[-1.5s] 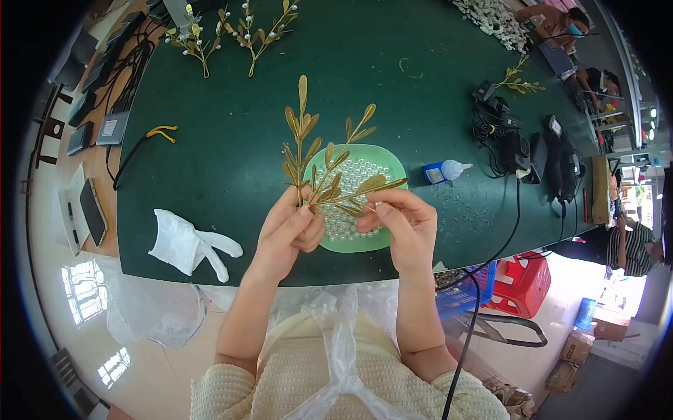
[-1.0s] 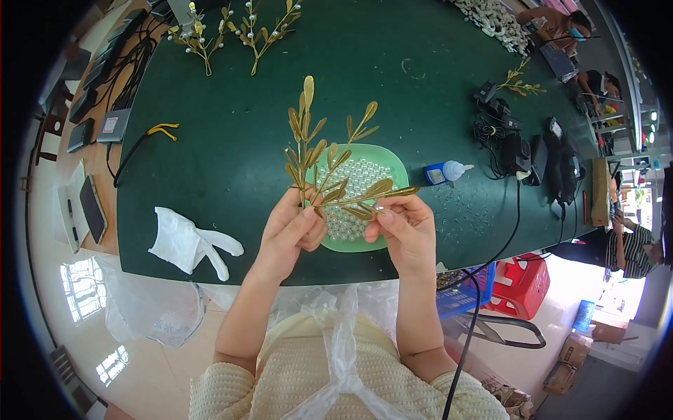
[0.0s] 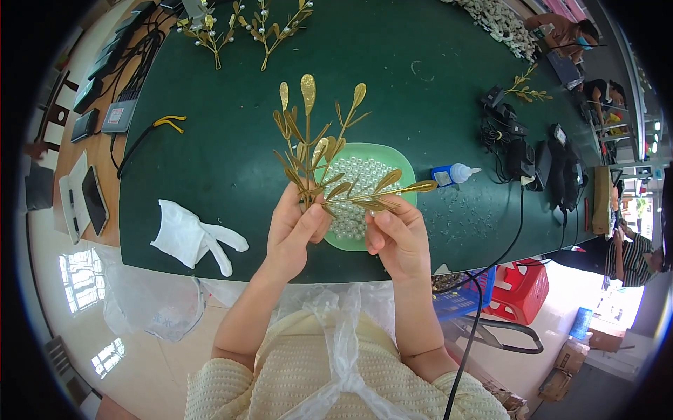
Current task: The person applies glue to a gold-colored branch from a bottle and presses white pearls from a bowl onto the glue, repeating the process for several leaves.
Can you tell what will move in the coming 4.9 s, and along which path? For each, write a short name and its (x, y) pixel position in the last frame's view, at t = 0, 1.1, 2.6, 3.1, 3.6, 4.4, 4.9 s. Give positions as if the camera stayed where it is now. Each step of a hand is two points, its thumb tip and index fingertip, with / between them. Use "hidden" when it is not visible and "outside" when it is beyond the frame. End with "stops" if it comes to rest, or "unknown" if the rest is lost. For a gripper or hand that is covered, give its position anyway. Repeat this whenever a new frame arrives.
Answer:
white pearl: (372, 213) (359, 215) (346, 216) stops
right hand: (383, 215)/(376, 200) (363, 221)/(362, 208) (347, 225)/(353, 204) (337, 229)/(349, 203) stops

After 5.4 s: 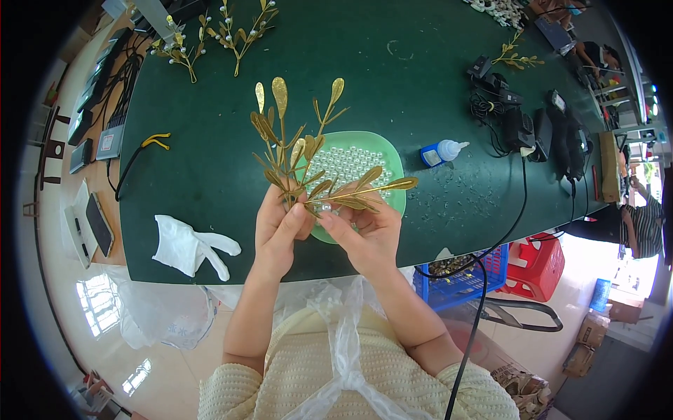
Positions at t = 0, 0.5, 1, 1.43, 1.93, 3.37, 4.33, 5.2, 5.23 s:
gold leafy branch: (304, 174) (304, 175) (299, 170) (295, 169) (298, 170) (296, 170) hidden (316, 148) (314, 149)
blue glue bottle: (439, 153) (439, 153) (439, 153) (440, 154) (440, 151) (413, 232) (406, 242) (432, 226) (432, 224)
left hand: (296, 205)/(304, 191) (298, 206)/(303, 190) (297, 201)/(301, 195) (293, 198)/(300, 193) (294, 201)/(301, 194) (285, 201)/(297, 206) unknown
right hand: (324, 219)/(334, 195) (324, 220)/(335, 195) (460, 195)/(483, 183) (445, 164)/(469, 148) (433, 163)/(449, 151) (429, 242)/(442, 216) (415, 257)/(430, 230) (447, 228)/(452, 211) (452, 225)/(453, 208)

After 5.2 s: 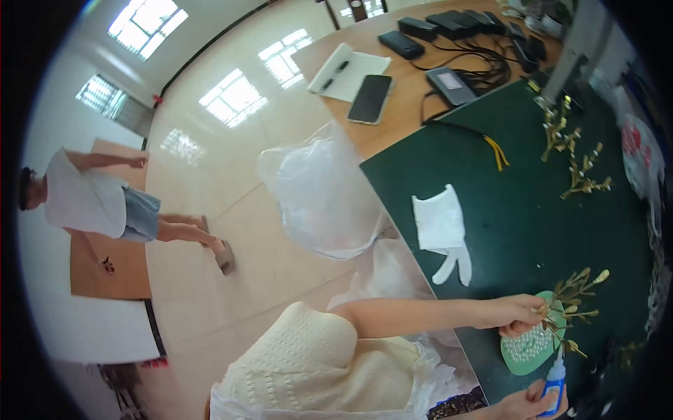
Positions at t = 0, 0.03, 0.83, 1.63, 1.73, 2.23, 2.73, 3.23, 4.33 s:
gold leafy branch: (565, 304) (564, 304) (570, 313) (543, 309) (546, 311) (546, 312) (542, 311) (544, 275) (539, 229)
blue glue bottle: (553, 388) (554, 388) (553, 394) (547, 388) (546, 389) (545, 388) (543, 387) (548, 388) (532, 390)
left hand: (540, 319)/(535, 320) (541, 320)/(535, 319) (542, 322)/(540, 326) (528, 313)/(525, 316) (530, 315)/(527, 319) (532, 315)/(528, 321) (530, 316)/(525, 319) (518, 288)/(520, 294) (511, 242)/(528, 251)
right hand: (559, 395)/(563, 391) (561, 395)/(565, 390) (559, 403)/(562, 394) (557, 396)/(553, 387) (556, 396)/(551, 388) (550, 397)/(551, 392) (548, 395)/(549, 393) (555, 387)/(555, 382) (539, 390)/(533, 389)

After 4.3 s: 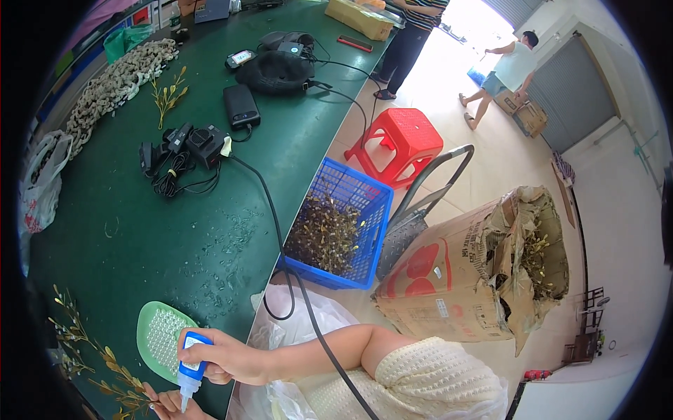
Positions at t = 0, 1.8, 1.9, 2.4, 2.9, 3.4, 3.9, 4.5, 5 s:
gold leafy branch: (126, 386) (138, 387) (138, 387) (138, 384) (149, 369) stops
blue glue bottle: (192, 362) (182, 351) (182, 352) (185, 352) (176, 338) (161, 359) (156, 370) (156, 375) (163, 353)
left hand: (150, 403)/(142, 380) (163, 402)/(159, 390) (162, 400)/(157, 387) (163, 397)/(162, 391) (163, 390)/(164, 379) (160, 386)/(167, 382) (160, 385)/(169, 382) (162, 387)/(164, 377) (161, 389)/(166, 382)
right hand: (186, 354)/(192, 357) (178, 337)/(178, 346) (179, 336)/(179, 345) (183, 335)/(180, 343) (185, 306)/(184, 310) (169, 339)/(173, 323) (168, 356)/(170, 334) (169, 362)/(169, 337) (169, 328)/(170, 320)

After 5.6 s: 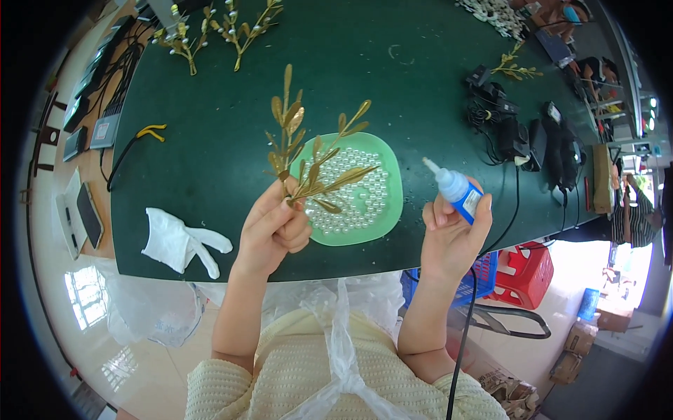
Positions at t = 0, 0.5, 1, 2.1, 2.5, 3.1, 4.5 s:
blue glue bottle: (460, 193) (452, 161) (437, 152) stops
white pearl: hidden hidden hidden (375, 200) (390, 207) (367, 201) (353, 203)
left hand: (286, 200)/(296, 206) (285, 201)/(294, 207) (285, 200)/(294, 206) (288, 198)/(296, 206) (291, 202)/(299, 205) (295, 204)/(307, 208) (296, 206)/(311, 204)
right hand: (490, 198)/(465, 179) (440, 165)/(454, 153) (429, 163)/(448, 146) (377, 209)/(383, 197) (393, 215)/(388, 200) (364, 214)/(375, 191) (353, 212)/(365, 190)

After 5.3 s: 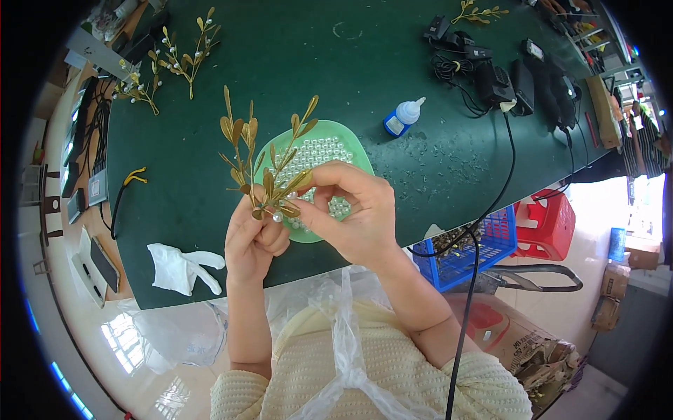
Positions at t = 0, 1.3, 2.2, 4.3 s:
gold leafy branch: (263, 178) (262, 178) (243, 173) (240, 173)
blue glue bottle: (402, 119) (402, 119) (441, 148) (374, 227)
left hand: (254, 211)/(270, 203) (252, 211)/(268, 205) (245, 204)/(256, 200) (246, 204)/(256, 198)
right hand: (301, 205)/(303, 188) (329, 195)/(331, 177) (430, 164)/(431, 147) (367, 242)/(404, 216)

